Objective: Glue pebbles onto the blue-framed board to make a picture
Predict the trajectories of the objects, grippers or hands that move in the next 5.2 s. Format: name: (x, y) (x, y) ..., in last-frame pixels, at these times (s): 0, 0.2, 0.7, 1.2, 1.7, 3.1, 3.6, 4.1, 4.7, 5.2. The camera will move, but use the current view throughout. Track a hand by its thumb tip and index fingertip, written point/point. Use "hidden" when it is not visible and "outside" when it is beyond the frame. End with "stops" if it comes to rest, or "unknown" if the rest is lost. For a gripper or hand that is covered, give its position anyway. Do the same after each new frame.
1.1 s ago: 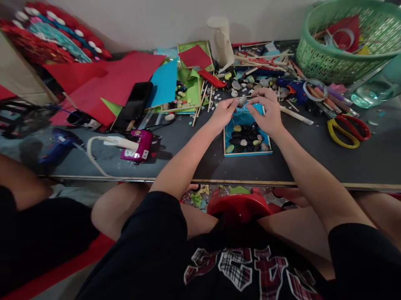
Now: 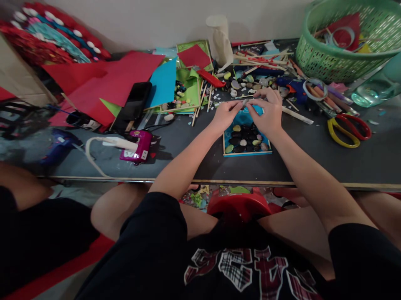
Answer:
left hand: (246, 99)/(247, 106) (246, 100)/(248, 105) (246, 103)/(250, 106) (246, 105)/(247, 108) (243, 99)/(243, 111) (245, 112)/(247, 106) stops
right hand: (246, 103)/(245, 106) (244, 103)/(245, 108) (244, 105)/(246, 106) (245, 104)/(249, 104) (245, 107)/(243, 97) (245, 112)/(240, 106) (243, 115)/(240, 110) stops

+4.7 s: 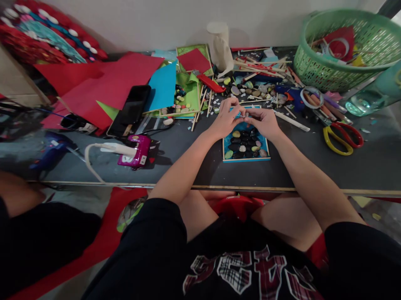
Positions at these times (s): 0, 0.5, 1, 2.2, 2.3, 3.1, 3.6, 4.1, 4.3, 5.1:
left hand: (244, 119)/(244, 115) (244, 119)/(244, 115) (244, 116)/(242, 114) (249, 120)/(245, 121) (247, 117)/(244, 119) (246, 122)/(247, 119) (245, 127)/(246, 123) (247, 127)/(244, 126) (245, 127)/(242, 123) (243, 127)/(245, 128)
right hand: (242, 120)/(240, 116) (242, 120)/(239, 115) (241, 117)/(238, 111) (247, 122)/(244, 115) (248, 120)/(244, 114) (244, 123)/(244, 119) (256, 114)/(251, 119) (248, 118)/(247, 122) (250, 117)/(248, 121) (252, 112)/(250, 116)

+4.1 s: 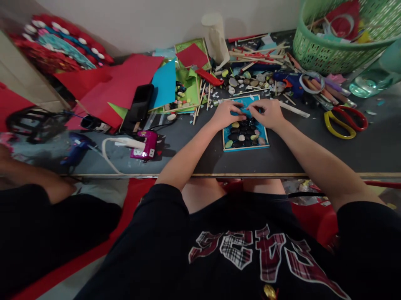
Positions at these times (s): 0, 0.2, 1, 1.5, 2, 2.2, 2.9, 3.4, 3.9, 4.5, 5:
thin roll of white tape: (312, 82) (312, 82) (312, 82) (312, 82) (312, 82) (312, 82) (312, 82) (309, 80) (307, 78) (311, 71) (262, 85)
left hand: (246, 117)/(243, 116) (245, 117)/(242, 114) (243, 118)/(245, 118) (233, 102)/(236, 99) (233, 101)/(235, 100) (233, 101)/(235, 101) (231, 103)/(229, 100) (228, 100)/(228, 99) (232, 101)/(232, 100) (228, 102)/(232, 101) (229, 108)/(234, 101)
right hand: (247, 107)/(247, 112) (248, 107)/(247, 110) (250, 101)/(249, 106) (253, 98)/(252, 104) (252, 100)/(251, 105) (250, 101)/(250, 105) (260, 95)/(264, 100) (297, 76)/(296, 80) (296, 88)/(302, 81) (310, 83)/(309, 78) (260, 97)/(260, 92)

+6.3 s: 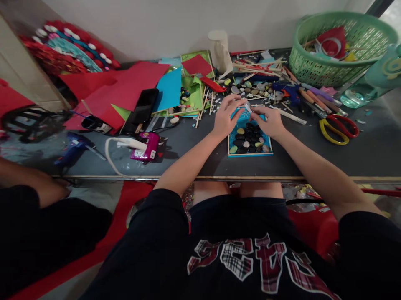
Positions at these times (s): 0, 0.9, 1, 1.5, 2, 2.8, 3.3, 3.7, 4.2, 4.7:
thin roll of white tape: (249, 108) hidden hidden hidden hidden (311, 93) stops
left hand: (242, 111)/(246, 102) (250, 117)/(248, 114) (251, 118)/(249, 116) (249, 123)/(250, 120) (241, 110)/(243, 110) (245, 113)/(246, 111) (234, 102)/(231, 93) (212, 109)/(217, 107) (221, 108)/(222, 109) (226, 107)/(230, 106)
right hand: (249, 114)/(245, 113) (251, 115)/(248, 117) (251, 117)/(249, 119) (261, 103)/(260, 108) (277, 95)/(277, 91) (247, 110)/(250, 112) (252, 107)/(254, 110) (257, 106)/(257, 104) (260, 105)/(261, 96) (268, 103)/(268, 96)

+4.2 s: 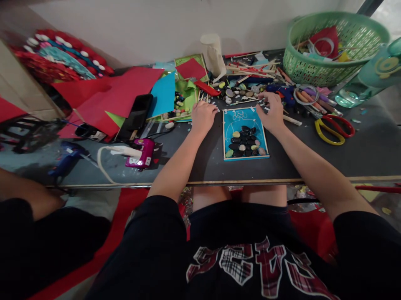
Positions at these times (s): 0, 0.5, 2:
left hand: (216, 111)/(217, 112) (221, 110)/(225, 108) (219, 109)/(225, 106)
right hand: (256, 107)/(256, 97) (263, 105)/(262, 98) (265, 101)/(263, 93)

